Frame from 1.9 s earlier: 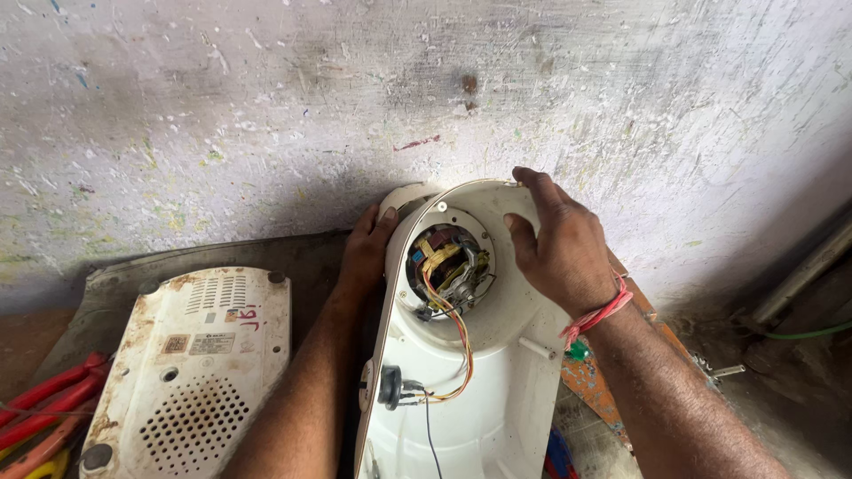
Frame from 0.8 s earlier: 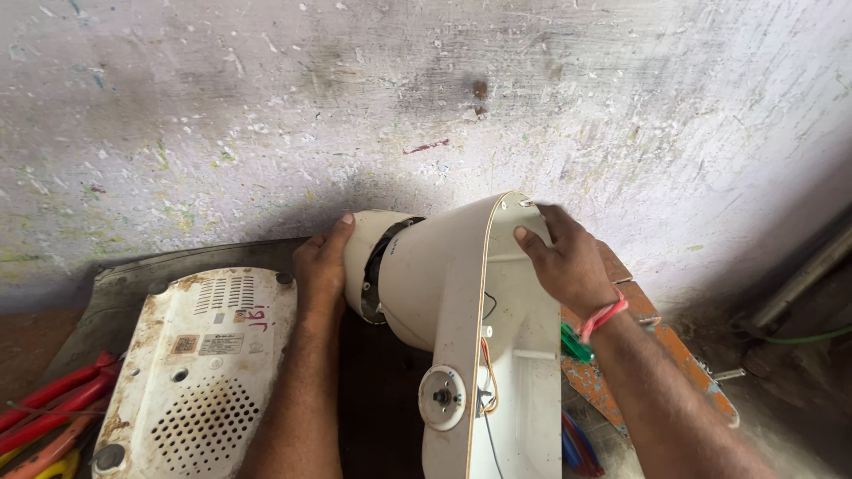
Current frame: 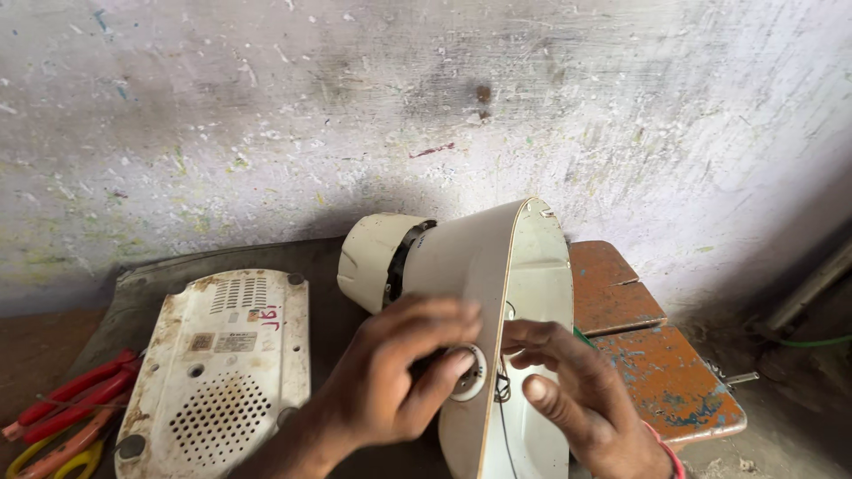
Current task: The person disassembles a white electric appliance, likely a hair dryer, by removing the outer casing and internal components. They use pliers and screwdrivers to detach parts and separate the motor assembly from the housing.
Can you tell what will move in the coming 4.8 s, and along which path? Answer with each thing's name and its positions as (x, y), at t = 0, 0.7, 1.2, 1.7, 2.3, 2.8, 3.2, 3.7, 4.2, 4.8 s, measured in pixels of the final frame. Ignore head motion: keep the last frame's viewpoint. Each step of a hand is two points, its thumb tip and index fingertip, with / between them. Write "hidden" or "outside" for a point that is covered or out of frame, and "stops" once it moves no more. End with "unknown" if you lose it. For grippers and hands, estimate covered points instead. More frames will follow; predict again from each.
large white plastic housing: (490, 313) (501, 319) (498, 322) (497, 328) (498, 330) (500, 328) (494, 326) (497, 324) (493, 326) (490, 327)
red-handled cutting pliers: (83, 392) (83, 392) (83, 392) (83, 392) (91, 396) outside (351, 380) (376, 356) (380, 351) (392, 363)
left hand: (467, 367)/(476, 329) (455, 385)/(445, 380) (448, 386)/(434, 385) (186, 279)/(177, 268) (119, 394)/(116, 364) (44, 274)/(3, 274) (333, 404)/(341, 327) (335, 401)/(354, 335) (320, 365)/(342, 323) (347, 388)/(355, 312)
right hand: (531, 384)/(511, 341) (471, 417)/(467, 360) (467, 422)/(463, 374) (479, 418)/(472, 353) (472, 413)/(469, 357) (472, 416)/(468, 357) (459, 423)/(459, 362) (459, 426)/(462, 355) (454, 426)/(459, 363) (453, 421)/(454, 359)

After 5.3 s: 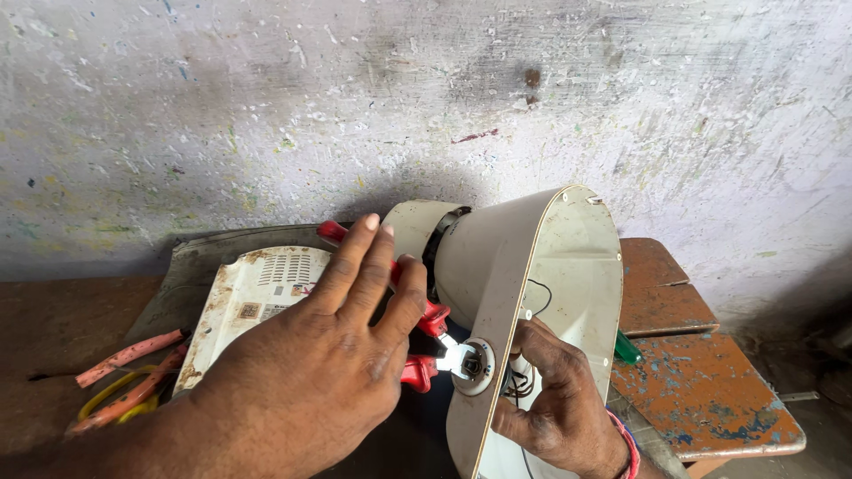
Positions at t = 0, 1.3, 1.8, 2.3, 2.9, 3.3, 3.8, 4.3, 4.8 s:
large white plastic housing: (522, 313) (522, 313) (532, 312) stops
red-handled cutting pliers: (423, 343) (314, 328) (332, 367) (358, 426) (358, 426) (358, 426) (358, 426) (358, 426) hidden
left hand: (377, 380)/(364, 315) (304, 364)/(286, 364) (449, 367)/(455, 336) (483, 367)/(478, 355) (482, 365)/(479, 354) (478, 367)/(485, 351) (462, 371)/(476, 353) (443, 363)/(478, 342) (448, 364)/(493, 346)
right hand: (475, 407)/(480, 348) (490, 403)/(488, 347) (494, 398)/(494, 347) (493, 403)/(496, 350) (494, 402)/(493, 349) (492, 404)/(493, 350) (501, 402)/(495, 352) stops

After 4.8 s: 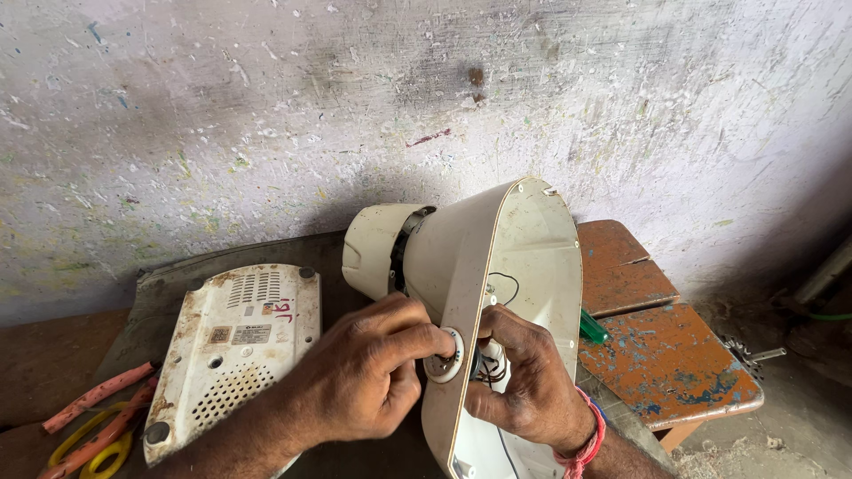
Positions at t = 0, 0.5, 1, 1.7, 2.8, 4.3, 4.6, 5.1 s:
left hand: (407, 367)/(448, 345) (405, 367)/(443, 351) (404, 361)/(436, 348) (409, 361)/(444, 347) (414, 356)/(448, 345) (438, 373)/(430, 358) (434, 367)/(443, 349) (436, 375)/(442, 351)

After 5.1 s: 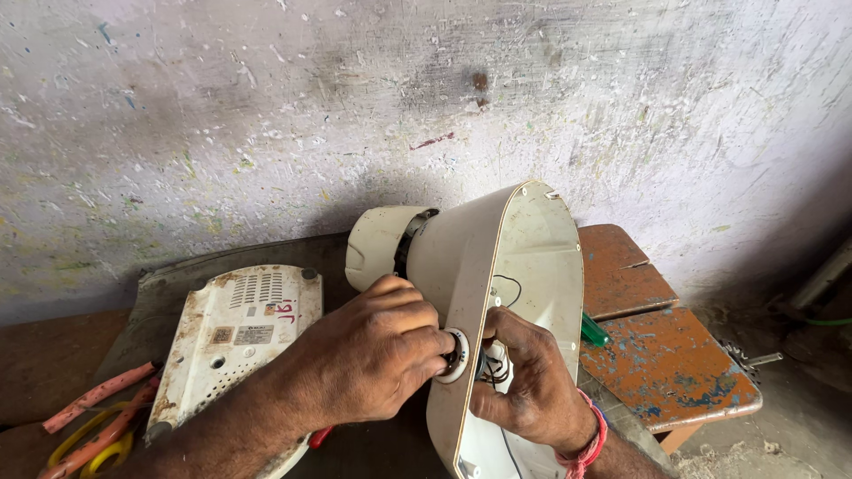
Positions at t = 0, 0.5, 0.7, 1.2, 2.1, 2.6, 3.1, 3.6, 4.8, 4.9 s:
small metal nut: (450, 357) (433, 345) hidden hidden hidden (375, 382) stops
black rotary switch: (489, 367) (489, 364) (490, 363) (490, 365) (610, 230) (514, 254) (510, 356) stops
left hand: (441, 375)/(446, 351) (428, 356)/(426, 348) (376, 365)/(372, 349) (486, 424)/(436, 297) (482, 413)/(433, 309) (483, 400)/(436, 308) (483, 396)/(437, 310) (494, 396)/(441, 309) (408, 217)/(388, 200) (404, 216)/(384, 200)
right hand: (464, 397)/(463, 350) (457, 394)/(462, 343) (460, 396)/(462, 343) (450, 393)/(460, 337) (643, 203)/(615, 186) (497, 271)/(503, 238) (490, 477)/(497, 454) (562, 282)/(592, 252) (469, 313)/(481, 322) (476, 307)/(485, 316)

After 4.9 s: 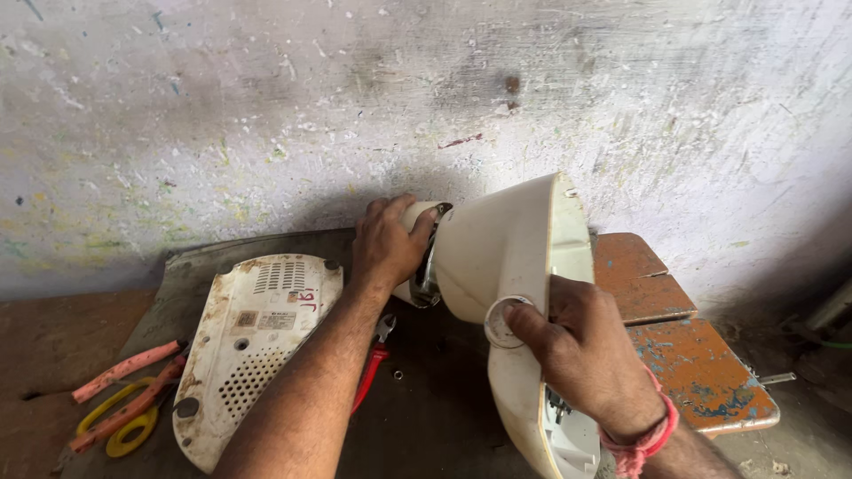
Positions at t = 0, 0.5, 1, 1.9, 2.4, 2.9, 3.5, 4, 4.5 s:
large white plastic housing: (522, 293) (535, 282) (607, 258) (644, 212) (599, 222) (554, 253) (561, 260) (548, 261) (563, 292)
motor assembly with white cap: (418, 250) (411, 248) (415, 248) (448, 263) (423, 280) (395, 273) stops
beige power cord: (712, 446) (712, 446) (712, 446) (712, 446) (712, 446) (712, 446) (712, 446) (663, 412) (845, 386)
left hand: (429, 214)/(408, 197) (405, 204)/(387, 195) (384, 208)/(369, 200) (397, 240)/(395, 244) (374, 272)/(376, 271) (415, 255)/(413, 243) (506, 269)/(438, 194) (500, 274)/(435, 199) (516, 292)/(459, 211)
right hand: (506, 306)/(512, 316) (538, 289)/(524, 295) (625, 255)/(610, 260) (676, 212)/(663, 206) (615, 228)/(599, 215) (537, 301)/(540, 295) (502, 422)/(505, 337) (658, 433)/(663, 412) (842, 253)/(843, 236)

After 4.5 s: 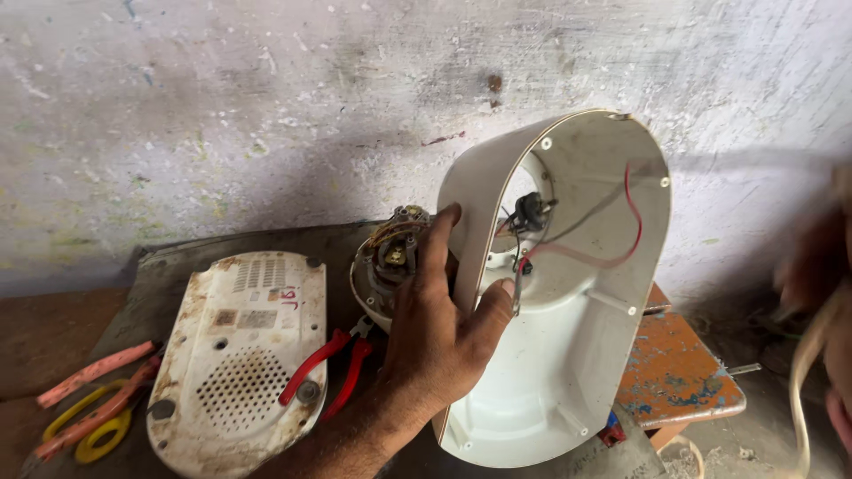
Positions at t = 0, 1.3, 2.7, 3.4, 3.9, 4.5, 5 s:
large white plastic housing: (549, 286) (541, 283) (550, 296) (549, 286) (540, 279) (572, 290) (550, 292)
beige power cord: (803, 373) (589, 252) (486, 250) (630, 246) (644, 261) (516, 275) (542, 236)
left hand: (504, 286)/(448, 207) (490, 279)/(445, 219) (486, 269)/(442, 218) (478, 260)/(436, 209) (519, 302)/(451, 219) (528, 316)/(467, 227) (522, 314)/(466, 230)
right hand: (801, 251)/(802, 236) (627, 246)/(637, 221) (506, 244)/(482, 208) (687, 351)/(673, 348) (644, 290)/(642, 257) (516, 200)/(523, 188) (547, 303)/(516, 277)

